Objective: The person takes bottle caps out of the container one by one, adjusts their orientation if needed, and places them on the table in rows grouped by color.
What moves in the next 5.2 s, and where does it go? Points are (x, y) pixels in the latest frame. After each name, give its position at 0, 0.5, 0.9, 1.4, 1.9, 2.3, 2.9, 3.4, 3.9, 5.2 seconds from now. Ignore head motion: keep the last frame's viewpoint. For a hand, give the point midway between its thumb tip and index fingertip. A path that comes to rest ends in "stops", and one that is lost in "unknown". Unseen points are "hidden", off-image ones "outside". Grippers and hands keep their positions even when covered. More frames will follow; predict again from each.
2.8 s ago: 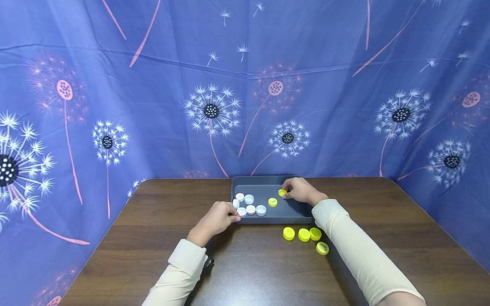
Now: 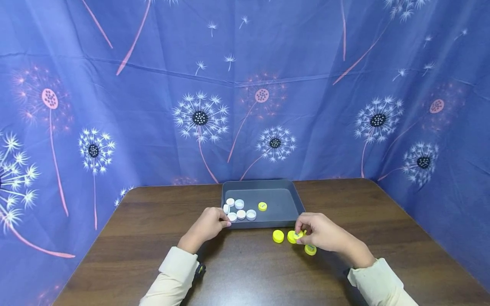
yellow bottle cap: (299, 235) (297, 247) stops
right hand: (303, 241) (302, 254) (302, 256) (303, 255) (304, 253) (299, 244) (292, 229) (279, 212) (270, 204) (268, 210)

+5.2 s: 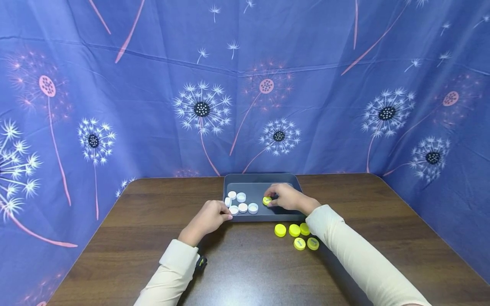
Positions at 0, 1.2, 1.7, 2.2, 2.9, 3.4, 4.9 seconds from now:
yellow bottle cap: (267, 201) (283, 213) (284, 229) (285, 240) (286, 245) stops
right hand: (270, 204) (286, 216) (288, 233) (289, 245) (292, 250) (291, 249) (305, 218)

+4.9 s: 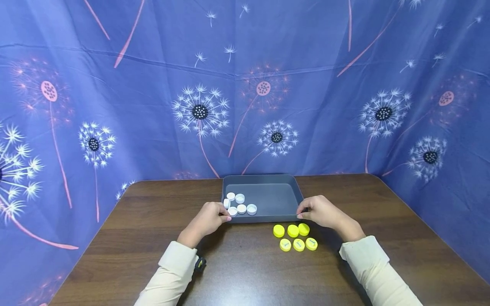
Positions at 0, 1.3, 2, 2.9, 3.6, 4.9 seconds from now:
white bottle cap: (252, 209) (252, 209) (252, 209) (252, 211) (252, 209) (256, 200)
left hand: (234, 220) (234, 220) (243, 205) (260, 204) (258, 211) (265, 200)

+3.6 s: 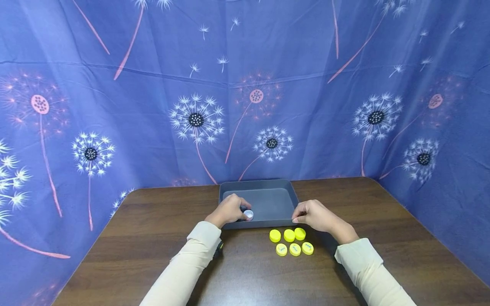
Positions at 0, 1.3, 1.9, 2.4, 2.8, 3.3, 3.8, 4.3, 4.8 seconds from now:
white bottle cap: (248, 214) (251, 205) (254, 222) (254, 234) stops
left hand: (255, 216) (260, 205) (260, 225) (258, 239) (256, 243) (255, 241) (256, 235) (248, 191) (245, 193)

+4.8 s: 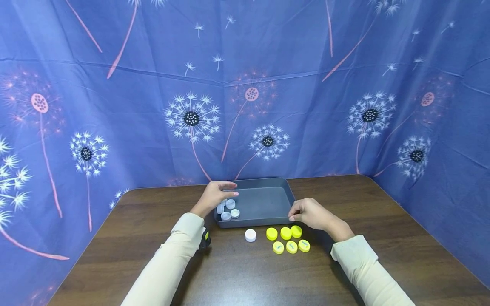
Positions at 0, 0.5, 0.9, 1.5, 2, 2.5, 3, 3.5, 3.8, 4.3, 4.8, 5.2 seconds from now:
white bottle cap: (230, 204) (230, 204) (230, 204) (230, 205) (230, 204) (231, 200) (235, 201) (238, 215) (238, 226) (239, 235) stops
left hand: (241, 191) (241, 198) (238, 203) (236, 208) (236, 209) (237, 201) (245, 203) (246, 218) (245, 231) (243, 242) (239, 242) (239, 239)

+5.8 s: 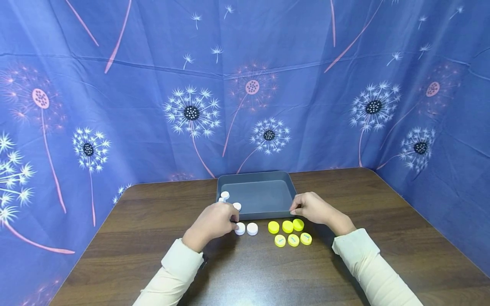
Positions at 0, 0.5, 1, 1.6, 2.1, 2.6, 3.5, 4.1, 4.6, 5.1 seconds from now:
white bottle cap: (221, 201) (221, 201) (221, 201) (221, 201) (221, 201) (224, 199) (224, 206) (222, 219) (223, 227) (224, 230)
left hand: (242, 228) (232, 199) (230, 196) (227, 202) (227, 203) (230, 199) (233, 204) (230, 223) (230, 235) (228, 234)

